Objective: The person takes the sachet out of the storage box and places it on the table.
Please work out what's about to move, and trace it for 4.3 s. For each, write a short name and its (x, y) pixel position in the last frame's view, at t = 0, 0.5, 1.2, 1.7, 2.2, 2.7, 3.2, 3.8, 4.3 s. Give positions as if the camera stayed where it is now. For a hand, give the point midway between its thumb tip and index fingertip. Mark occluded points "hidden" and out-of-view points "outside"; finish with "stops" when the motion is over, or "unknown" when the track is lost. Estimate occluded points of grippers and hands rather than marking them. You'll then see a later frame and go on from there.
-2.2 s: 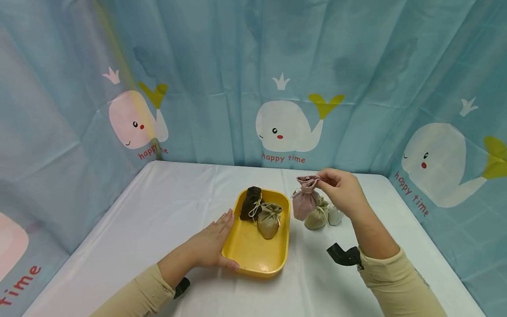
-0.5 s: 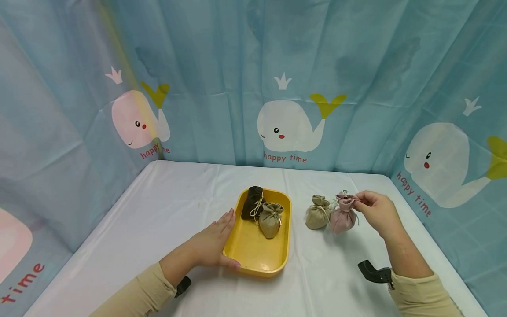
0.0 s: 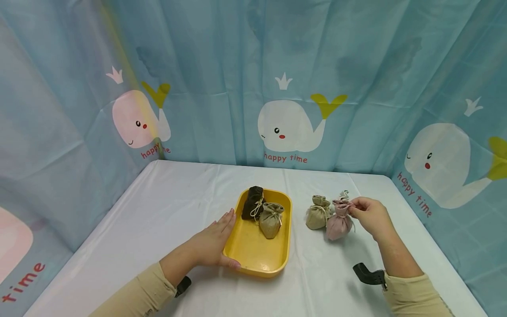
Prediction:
right hand: (347, 208) (342, 214) (342, 209) (341, 200) (325, 199) (304, 201) (285, 206) (274, 211) (273, 210)

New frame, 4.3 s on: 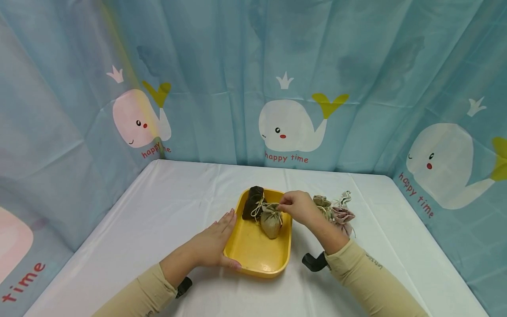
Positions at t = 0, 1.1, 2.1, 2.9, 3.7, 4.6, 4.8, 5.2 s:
khaki drawstring sachet: (271, 222) (275, 213) (311, 196) (347, 190) (367, 201) (364, 213) (361, 215) (358, 221)
right hand: (274, 210) (278, 198) (318, 183) (359, 175) (379, 188) (373, 200) (369, 202) (361, 210)

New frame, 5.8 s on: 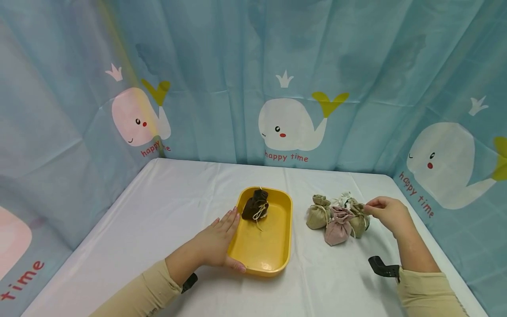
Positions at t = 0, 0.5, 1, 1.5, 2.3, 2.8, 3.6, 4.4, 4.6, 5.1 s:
dark brown drawstring sachet: (256, 207) (256, 207) (256, 207) (256, 207) (256, 207) (256, 207) (256, 206) (255, 214) (255, 215) (255, 223)
right hand: (362, 208) (367, 200) (354, 194) (329, 189) (288, 191) (274, 192) (259, 194) (254, 205) (255, 203) (252, 213)

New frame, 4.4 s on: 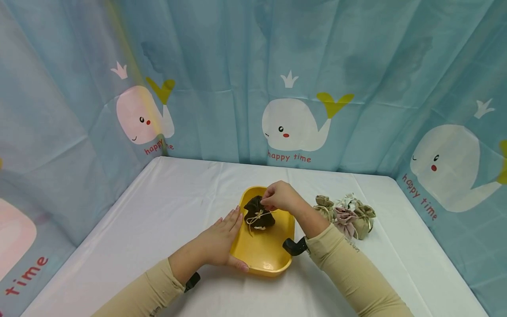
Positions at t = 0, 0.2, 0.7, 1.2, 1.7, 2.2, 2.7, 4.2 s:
dark brown drawstring sachet: (258, 214) (258, 215) (258, 223) (259, 220) (263, 214) (267, 213) (272, 212) (334, 206)
right hand: (257, 205) (258, 203) (255, 212) (257, 212) (259, 205) (266, 203) (272, 199) (343, 193)

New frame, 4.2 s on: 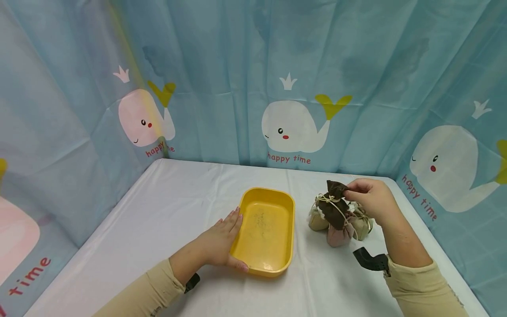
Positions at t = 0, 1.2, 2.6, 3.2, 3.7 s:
dark brown drawstring sachet: (333, 206) (378, 222) (367, 247) stops
right hand: (342, 193) (389, 211) (373, 236) (366, 236) (370, 227)

